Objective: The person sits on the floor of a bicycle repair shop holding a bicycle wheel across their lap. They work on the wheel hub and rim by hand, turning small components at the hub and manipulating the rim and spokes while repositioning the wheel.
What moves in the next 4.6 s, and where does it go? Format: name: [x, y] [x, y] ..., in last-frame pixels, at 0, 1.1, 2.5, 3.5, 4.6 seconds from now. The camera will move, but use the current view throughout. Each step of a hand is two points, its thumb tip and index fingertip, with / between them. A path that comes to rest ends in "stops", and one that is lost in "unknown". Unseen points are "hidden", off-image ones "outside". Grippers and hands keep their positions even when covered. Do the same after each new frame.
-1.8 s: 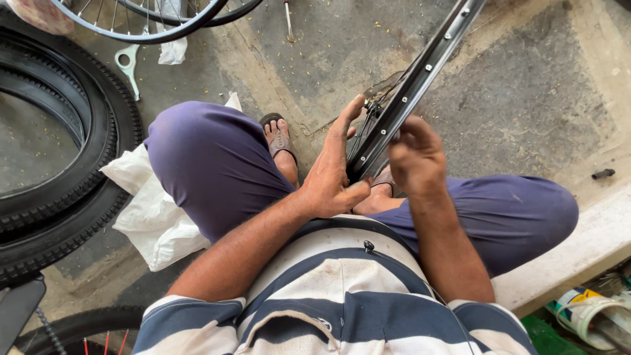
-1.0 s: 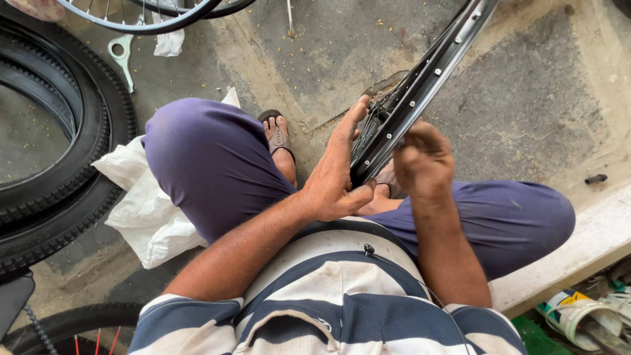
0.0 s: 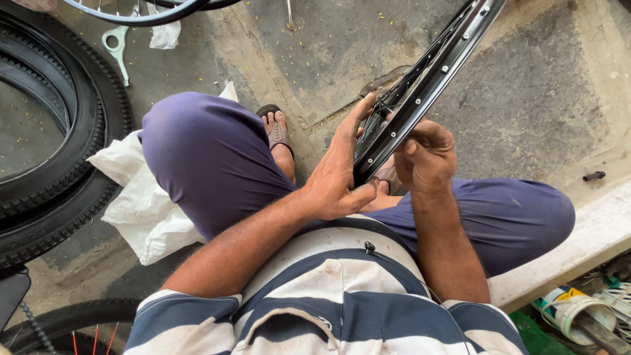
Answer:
black-rimmed spoked bicycle wheel: [420, 93] [417, 95] [402, 84] [421, 76] [422, 78]
left hand: [369, 184]/[363, 99] [362, 182]/[365, 96] [368, 167]/[348, 83] [381, 167]/[361, 88] [386, 163]/[364, 88]
right hand: [410, 145]/[413, 127] [393, 145]/[382, 113] [386, 131]/[397, 110] [391, 125]/[404, 102] [403, 133]/[414, 112]

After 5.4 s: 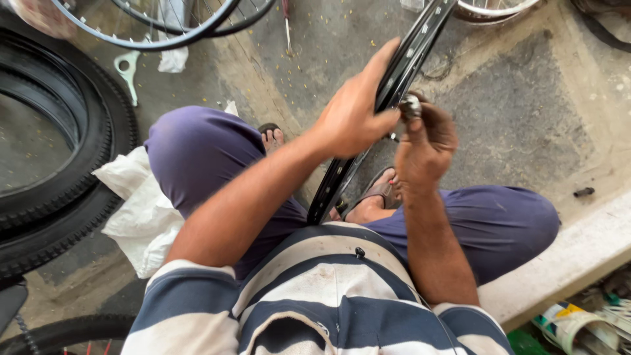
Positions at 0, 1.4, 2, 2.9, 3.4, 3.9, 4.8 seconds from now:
black-rimmed spoked bicycle wheel: [390, 95] [406, 109] [413, 109] [409, 112] [414, 111] stops
left hand: [392, 115]/[387, 38] [374, 190]/[349, 114] [375, 194]/[352, 118] stops
right hand: [412, 120]/[420, 106] [384, 152]/[396, 133] [372, 152]/[376, 130] [407, 139]/[401, 136] [400, 153]/[406, 139] [409, 155]/[408, 139] [397, 155]/[404, 137]

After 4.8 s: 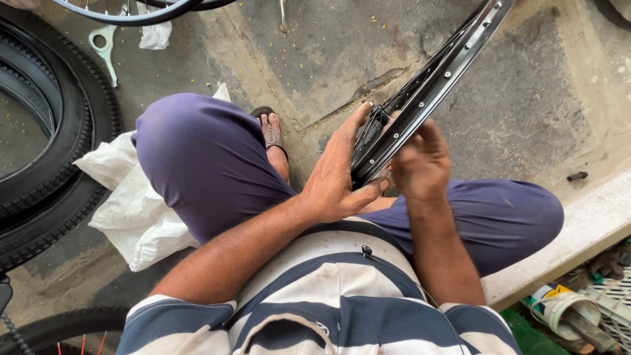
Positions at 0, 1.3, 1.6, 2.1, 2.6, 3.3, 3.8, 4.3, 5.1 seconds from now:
black-rimmed spoked bicycle wheel: [424, 97] [426, 100] [431, 102] [425, 103] [412, 100] [415, 82] [415, 85] [422, 79] [441, 81]
small metal spoke wrench: hidden hidden [389, 134] hidden hidden hidden hidden [403, 119] hidden
left hand: [381, 184]/[360, 106] [383, 185]/[363, 107] [381, 190]/[366, 111] [380, 187]/[364, 108] [426, 154]/[420, 54] [367, 168]/[380, 94] [376, 163]/[364, 79] [389, 157]/[369, 72] [401, 164]/[385, 76]
right hand: [402, 143]/[409, 125] [394, 151]/[406, 141] [377, 141]/[381, 124] [395, 148]/[398, 121] [412, 126]/[399, 109] [391, 110]/[388, 99] [376, 131]/[388, 98] [399, 126]/[412, 107] [411, 111]/[428, 98]

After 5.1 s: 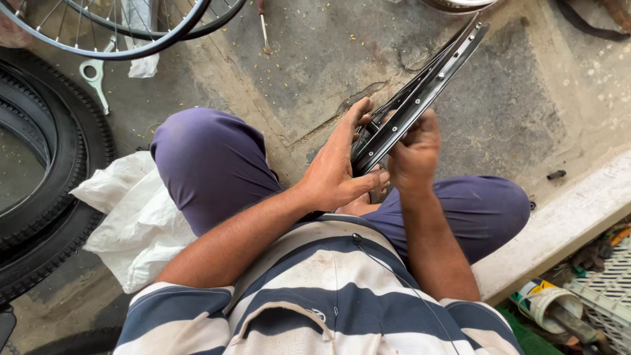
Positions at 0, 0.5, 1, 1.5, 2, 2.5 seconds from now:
right hand: [388, 128]/[402, 116] [377, 129]/[386, 108] [378, 138]/[387, 109] [393, 145]/[408, 112] [397, 144]/[408, 127] [383, 140]/[407, 121]

